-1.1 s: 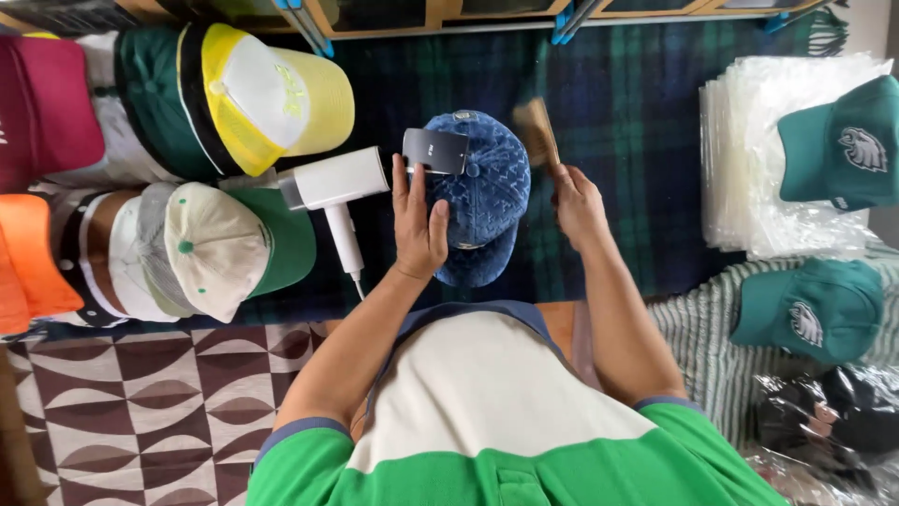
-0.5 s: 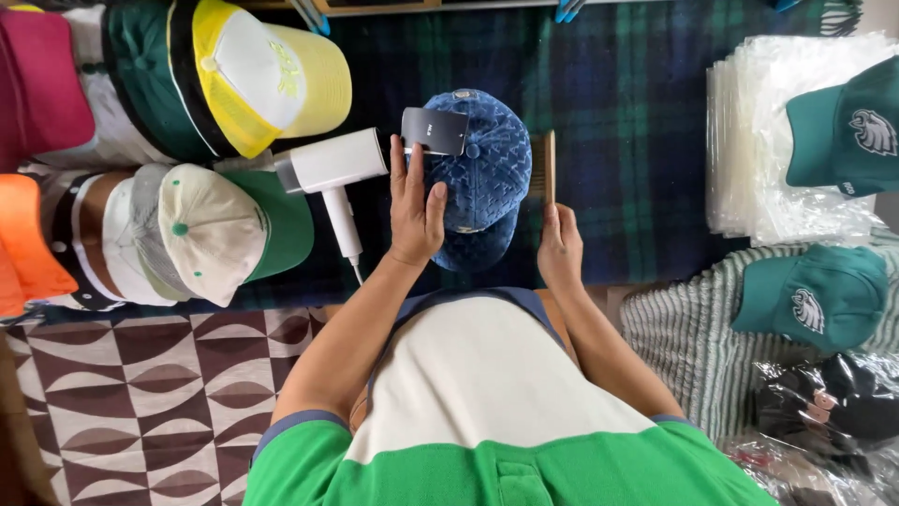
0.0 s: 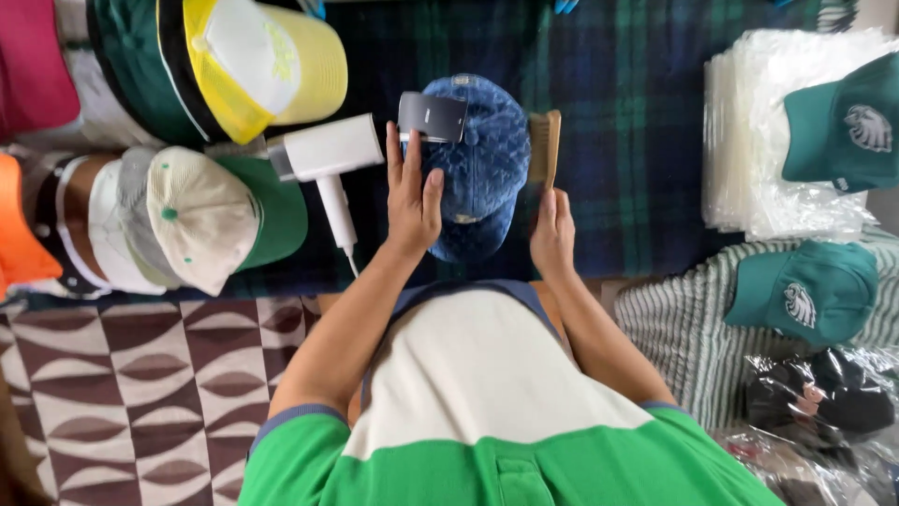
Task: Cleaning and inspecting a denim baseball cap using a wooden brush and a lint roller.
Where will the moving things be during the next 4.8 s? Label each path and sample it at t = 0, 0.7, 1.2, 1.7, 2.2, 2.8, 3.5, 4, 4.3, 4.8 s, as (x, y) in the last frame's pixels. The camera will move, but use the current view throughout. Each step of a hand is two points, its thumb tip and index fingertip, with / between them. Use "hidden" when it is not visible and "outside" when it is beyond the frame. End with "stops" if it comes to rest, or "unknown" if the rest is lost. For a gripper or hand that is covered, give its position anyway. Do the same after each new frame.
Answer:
wooden brush: (548, 152) (478, 246) (530, 218) (560, 141) (495, 144) (556, 150) (447, 115) (338, 108) (366, 95) (441, 54)
black and white hang tag: (433, 117) (433, 117) (433, 117) (433, 117) (433, 117) (433, 117) (428, 103) (425, 95) (472, 153) (483, 140)
left hand: (436, 172)/(415, 131) (415, 209)/(423, 213) (416, 209)/(424, 217) (418, 211)/(426, 216) (419, 211)/(425, 220) (422, 214)/(430, 220) (443, 212)/(436, 175) (352, 149)/(360, 145) (361, 128)/(345, 114) (422, 87)/(412, 48)
right hand: (552, 195)/(539, 196) (503, 267)/(511, 250) (546, 235)/(554, 225) (567, 190)/(560, 185) (520, 184)/(521, 184) (567, 192)/(555, 201) (481, 160)/(492, 164) (416, 121)/(425, 49) (447, 181)/(457, 143) (468, 176)/(469, 171)

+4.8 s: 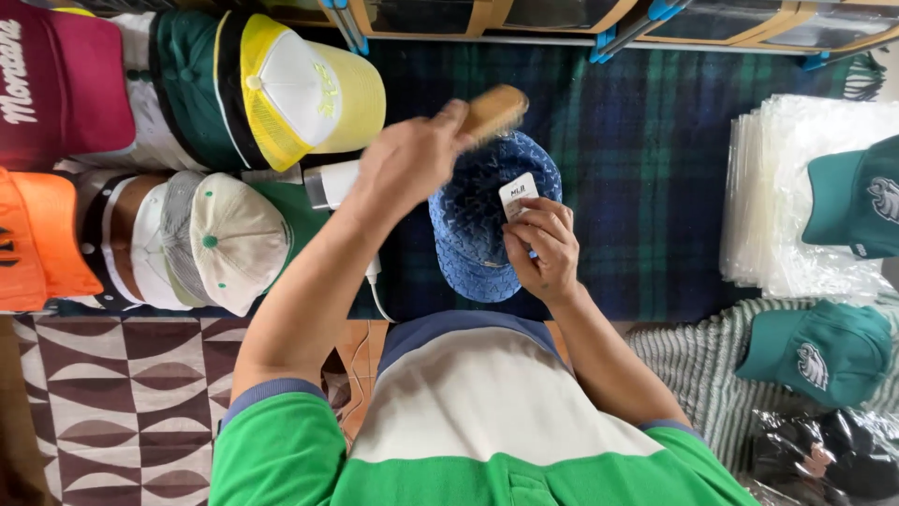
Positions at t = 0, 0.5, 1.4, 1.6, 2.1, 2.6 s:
wooden brush: (487, 117) (499, 109) (441, 171) (426, 178) (496, 121) (441, 167)
left hand: (467, 146)/(460, 108) (481, 115)/(472, 127) (425, 208)/(417, 181) (414, 217)/(401, 189) (474, 138)/(470, 135) (425, 206)/(415, 171)
right hand: (503, 231)/(505, 226) (509, 229)/(511, 223) (529, 212)/(541, 219) (527, 214)/(537, 219) (527, 211)/(539, 218) (543, 207)/(550, 207)

